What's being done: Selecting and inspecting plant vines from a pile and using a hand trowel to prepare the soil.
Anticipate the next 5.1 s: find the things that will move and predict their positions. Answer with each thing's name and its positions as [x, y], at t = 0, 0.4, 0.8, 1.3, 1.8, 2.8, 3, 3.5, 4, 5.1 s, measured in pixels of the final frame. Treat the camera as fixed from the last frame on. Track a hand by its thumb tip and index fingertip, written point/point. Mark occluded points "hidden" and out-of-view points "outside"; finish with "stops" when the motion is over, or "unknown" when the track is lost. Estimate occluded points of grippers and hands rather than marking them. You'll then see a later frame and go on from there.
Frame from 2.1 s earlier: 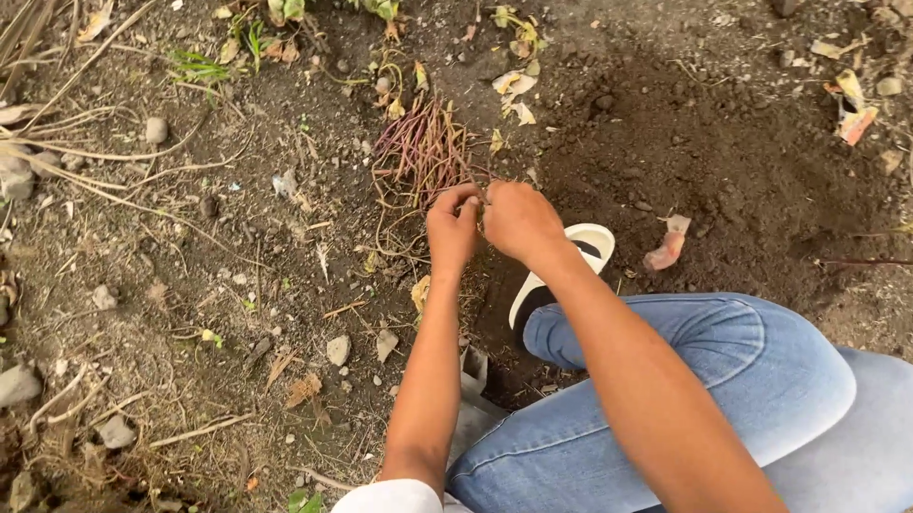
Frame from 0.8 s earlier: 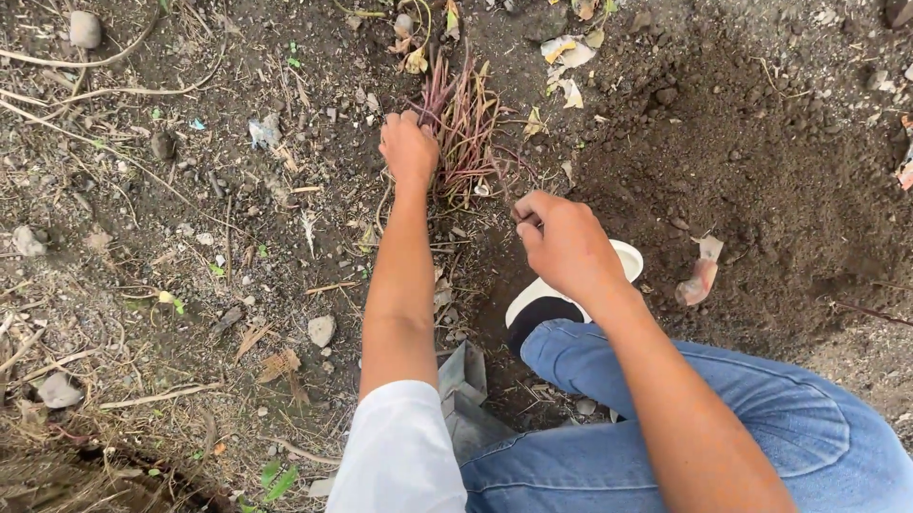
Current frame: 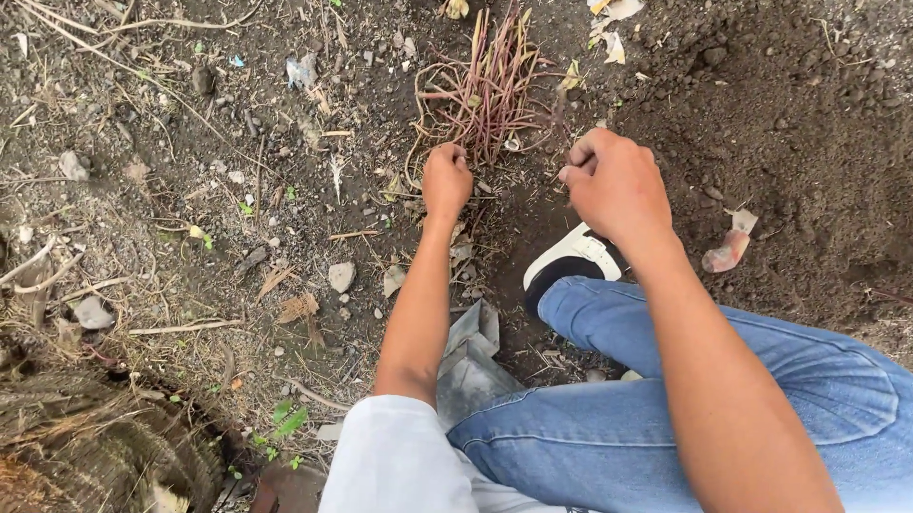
bunch of purple vine cuttings with a leaf bud: [568, 154] [565, 133] [573, 136] [574, 135] [559, 138] [568, 137] [570, 138] [574, 135] [568, 140] [790, 208]
left hand: [458, 161]/[461, 153] [478, 150]/[473, 138] [468, 146]/[470, 143] [532, 156]/[542, 153] [544, 156]/[547, 154] [550, 162]/[559, 160] [551, 164]/[559, 162] [550, 160]/[559, 158] [552, 169]/[557, 170] [749, 257]/[754, 272]
right hand: [569, 174]/[570, 165] [562, 170]/[548, 158] [571, 165]/[557, 150] [565, 163]/[560, 153] [559, 172]/[553, 162] [553, 175]/[561, 168] [559, 175]/[569, 169] [571, 178]/[586, 170] [551, 186]/[572, 170] [745, 256]/[748, 269]

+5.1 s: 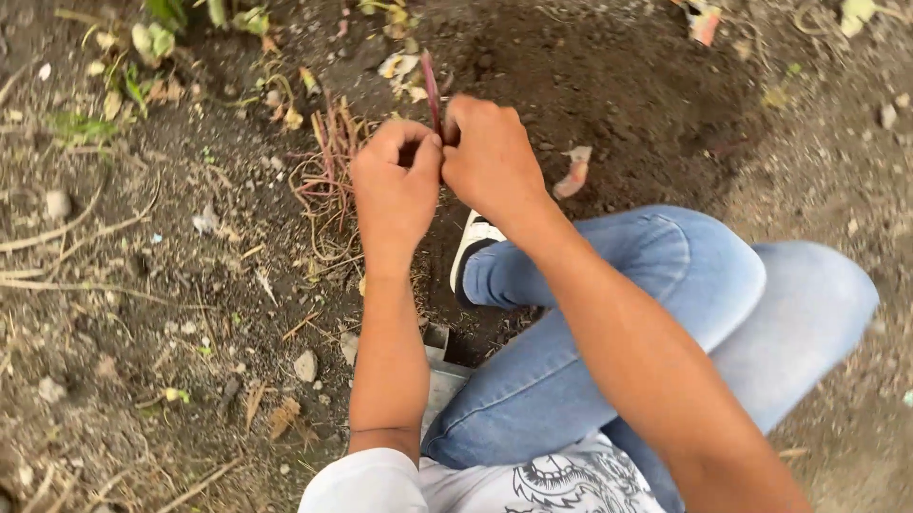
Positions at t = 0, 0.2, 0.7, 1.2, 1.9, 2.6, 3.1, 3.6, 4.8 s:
small hand trowel: [575, 172] [575, 172] [587, 166] [599, 159] [698, 209] [702, 197] [714, 168] [733, 156] [716, 176]
bunch of purple vine cuttings with a leaf bud: [434, 103] [605, 77] [866, 115] [871, 120] [909, 121] [846, 146] [773, 165] [737, 168] [734, 168]
left hand: [429, 141]/[439, 148] [555, 119]/[559, 134] [730, 152]/[730, 155] [602, 191]/[604, 158] [682, 234]/[696, 218] [696, 211]/[706, 199] [728, 174]/[712, 173] [744, 146]/[731, 152] [730, 187]/[708, 173]
right hand: [457, 148]/[459, 154] [546, 135]/[556, 114] [821, 121]/[816, 130] [834, 144]/[830, 149] [858, 147]/[859, 158] [813, 170]/[800, 173] [747, 185]/[744, 184] [709, 191]/[712, 180] [710, 187]/[713, 182]

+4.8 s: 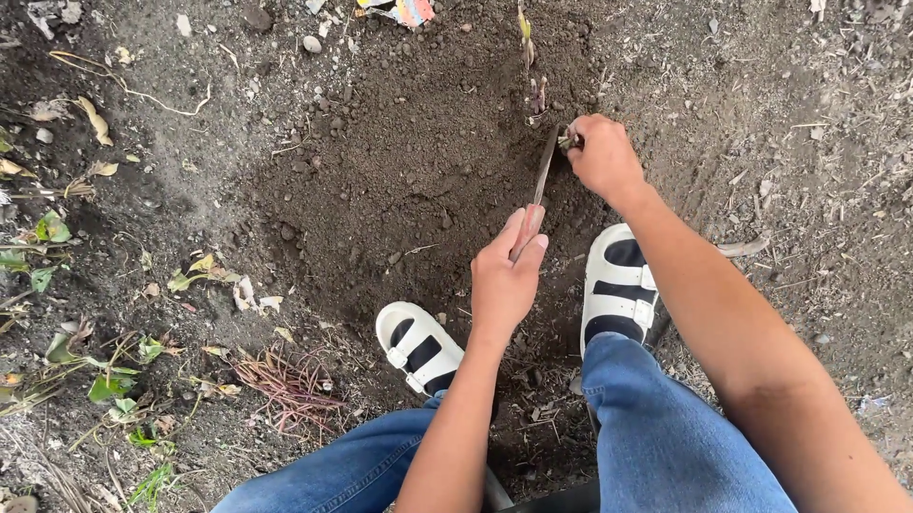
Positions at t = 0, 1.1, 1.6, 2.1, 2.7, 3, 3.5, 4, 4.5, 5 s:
small hand trowel: [538, 200] [529, 207] [516, 211] [524, 208] [470, 242] [449, 263] [412, 334] [372, 410] stops
left hand: [542, 237]/[521, 213] [544, 244]/[519, 219] [516, 258]/[501, 227] [531, 262]/[520, 225] [482, 274]/[474, 250] [478, 276]/[469, 270] outside outside/[268, 502] [326, 418]/[309, 407] [302, 450]/[295, 447]
right hand: [575, 153]/[576, 141] [582, 154]/[578, 132] [566, 164]/[574, 142] [561, 184]/[562, 185] [505, 215]/[511, 219] [473, 233]/[484, 227] outside outside/[268, 495] [279, 506]/[284, 482] [280, 505]/[283, 482]

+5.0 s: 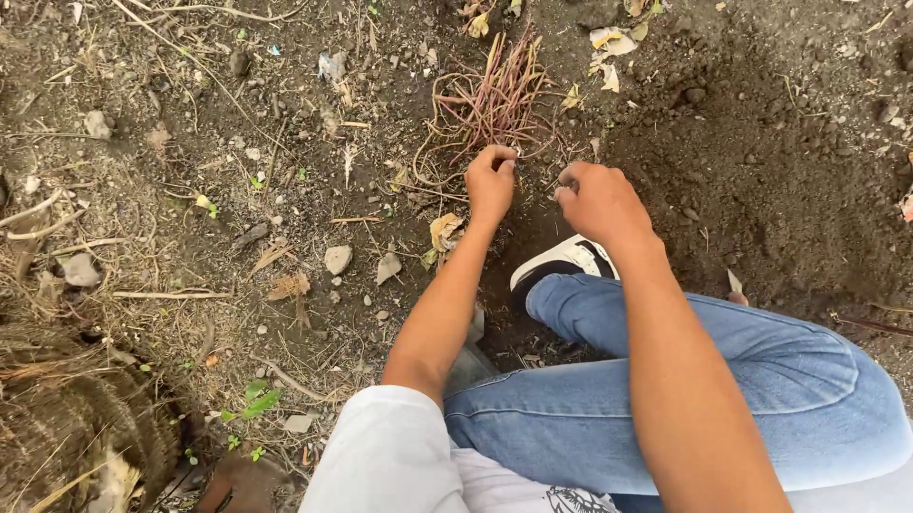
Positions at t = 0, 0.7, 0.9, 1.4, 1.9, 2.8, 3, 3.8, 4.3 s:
bunch of reddish vine cuttings: [511, 145] [574, 149] [584, 159] [571, 160] [567, 155] [581, 144] [582, 141] [585, 151] [597, 153]
left hand: [505, 161]/[512, 154] [578, 172]/[575, 155] [574, 183]/[579, 168] [497, 181]/[490, 158] [499, 170]/[498, 152] [571, 171]/[570, 154] [571, 169]/[571, 153] [574, 180]/[571, 165] [496, 167]/[494, 157]
right hand: [564, 194]/[564, 183] [583, 181]/[586, 181] [576, 203]/[586, 187] [577, 195]/[581, 195] [569, 187]/[576, 188] [577, 164]/[582, 169] [575, 162]/[579, 166] [579, 172]/[585, 182] [577, 180]/[576, 183]

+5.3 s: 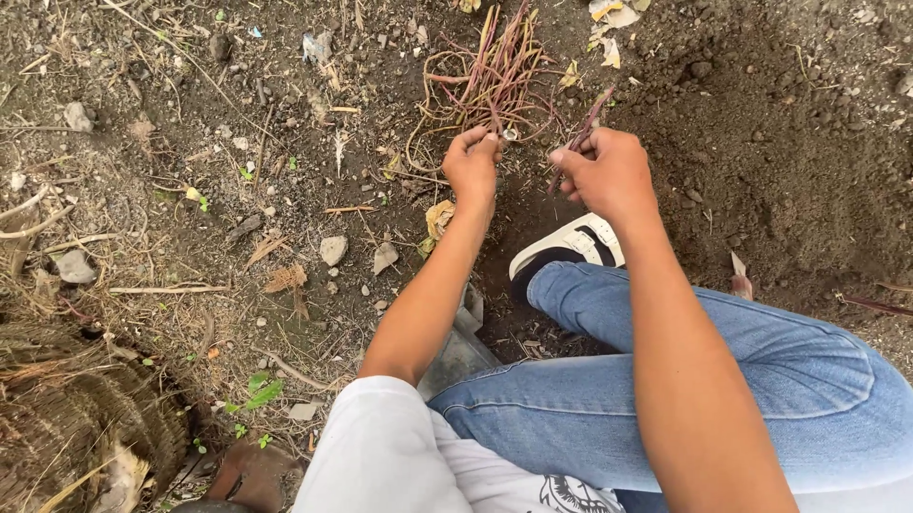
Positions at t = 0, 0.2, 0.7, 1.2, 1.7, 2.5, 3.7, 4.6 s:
small hand trowel: [740, 276] [740, 276] [740, 276] [740, 276] [740, 276] [740, 276] hidden [782, 289]
bunch of reddish vine cuttings: [582, 137] [588, 136] [596, 130] [597, 130] [605, 115] [604, 119] [753, 141] outside
left hand: [492, 136]/[486, 130] [500, 143]/[491, 130] [483, 131]/[464, 115] [496, 124]/[487, 115] [562, 155]/[559, 141] [566, 163]/[568, 151] [678, 224]/[686, 216] [785, 346]/[788, 311]
right hand: [557, 158]/[563, 163] [570, 156]/[571, 161] [574, 155]/[573, 162] [579, 149]/[577, 157] [591, 131]/[590, 138] [588, 132]/[591, 131] [686, 169]/[676, 188] outside

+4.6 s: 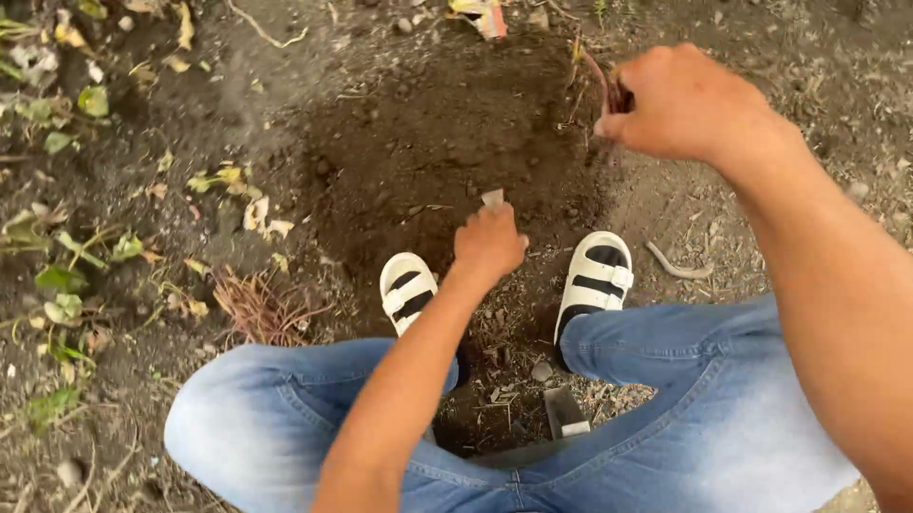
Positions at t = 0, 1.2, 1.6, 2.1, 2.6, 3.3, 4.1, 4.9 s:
small hand trowel: [494, 205] [573, 213] [563, 190] [557, 186] [557, 211] [552, 217] [548, 220] [563, 206]
bunch of reddish vine cuttings: [609, 94] [662, 112] [611, 169] [599, 171] [598, 174] [588, 176] [589, 182] [625, 181]
left hand: [527, 239]/[506, 215] [566, 233]/[575, 211] [572, 191]/[565, 187] [554, 187]/[549, 173] [567, 202]/[554, 205] [564, 213]/[554, 204] [556, 219]/[542, 210] [568, 213]/[574, 195]
right hand: [606, 127]/[628, 125] [660, 129]/[656, 139] [602, 179]/[602, 175] [596, 176]/[597, 174] [592, 177]/[593, 176] [582, 181]/[582, 182] [582, 185]/[585, 182] [613, 176]/[616, 177]

